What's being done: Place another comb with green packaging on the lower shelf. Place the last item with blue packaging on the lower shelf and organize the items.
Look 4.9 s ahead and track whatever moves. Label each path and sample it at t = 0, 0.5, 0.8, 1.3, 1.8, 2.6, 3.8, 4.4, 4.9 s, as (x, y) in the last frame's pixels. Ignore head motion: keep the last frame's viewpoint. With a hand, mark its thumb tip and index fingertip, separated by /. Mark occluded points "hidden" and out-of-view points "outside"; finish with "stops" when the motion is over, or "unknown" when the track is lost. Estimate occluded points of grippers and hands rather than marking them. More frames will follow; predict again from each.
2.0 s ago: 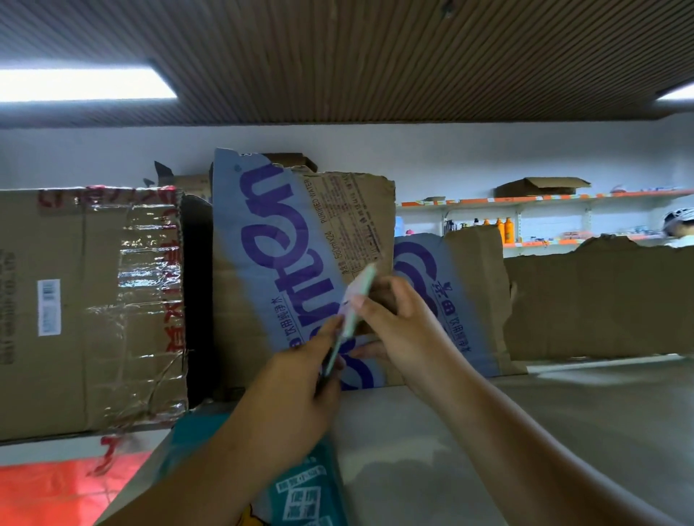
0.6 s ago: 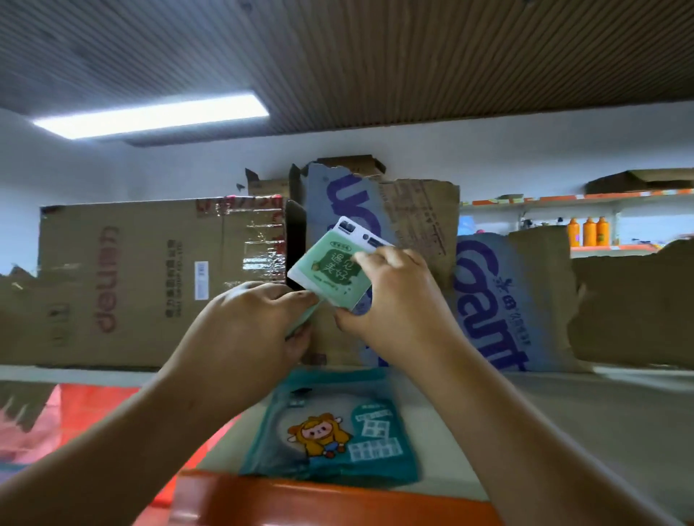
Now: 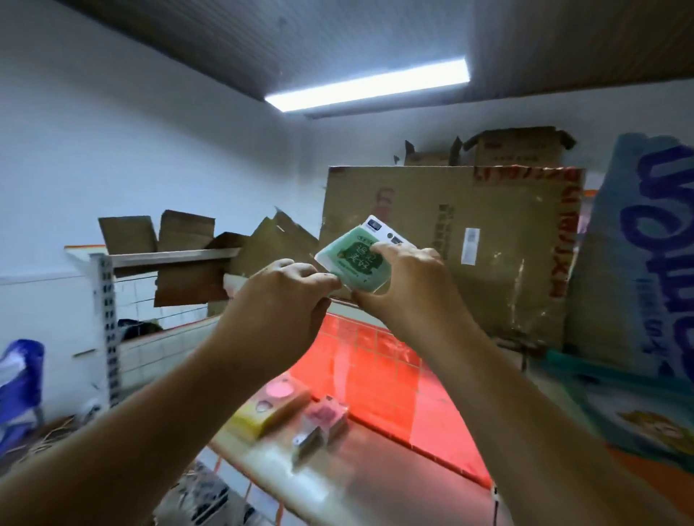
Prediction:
green comb in card packaging: (359, 259) (294, 317) (310, 359) (321, 402) (319, 408) (320, 409) (313, 423) stops
left hand: (321, 301)/(335, 289) (269, 345)/(276, 336) (296, 374)/(301, 366) (323, 409)/(317, 415) (322, 417)/(311, 426) (317, 430)/(319, 412) (319, 314)/(335, 303) (449, 316)/(469, 290) (666, 425)/(690, 395)
right hand: (348, 292)/(373, 250) (288, 344)/(310, 322) (310, 376)/(320, 367) (318, 416)/(331, 407) (316, 421)/(326, 413) (318, 421)/(325, 408) (332, 324)/(347, 313) (510, 323)/(532, 301) outside

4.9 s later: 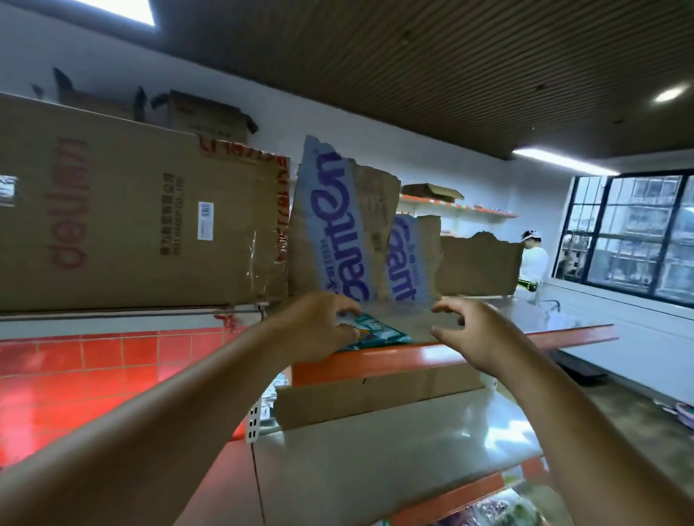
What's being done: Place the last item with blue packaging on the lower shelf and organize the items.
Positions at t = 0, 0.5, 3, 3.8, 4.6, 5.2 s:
teal pouch with cartoon girl: (374, 332) (354, 333) (49, 288) outside outside outside
left hand: (360, 327)/(364, 306) (346, 325)/(342, 317) outside/(18, 269) outside outside outside
right hand: (428, 328)/(430, 308) (395, 326)/(396, 321) (132, 338)/(108, 276) outside outside outside

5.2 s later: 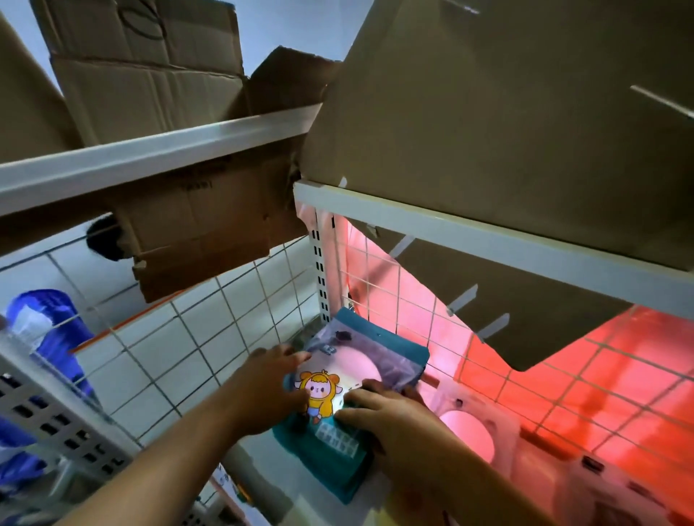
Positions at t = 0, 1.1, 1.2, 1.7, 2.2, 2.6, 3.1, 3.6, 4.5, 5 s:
green comb in card packaging: (613, 501) (613, 501) (613, 501) (613, 501) (613, 501) (613, 501) (613, 501) outside outside outside
teal pouch with cartoon girl: (347, 388) (333, 382) (333, 384) (337, 395) stops
left hand: (313, 390)/(312, 348) (332, 362)/(327, 352) (333, 364)/(327, 350) (364, 360)/(368, 318) (445, 453)/(443, 407) (440, 440)/(430, 393) (600, 495)/(614, 503) (583, 485)/outside (578, 477)/(590, 517) outside
right hand: (354, 441)/(329, 409) (345, 403)/(387, 379) (338, 403)/(384, 377) (417, 399)/(454, 379) (469, 491)/(473, 482) (440, 492)/(473, 470) outside outside outside/(616, 525) outside

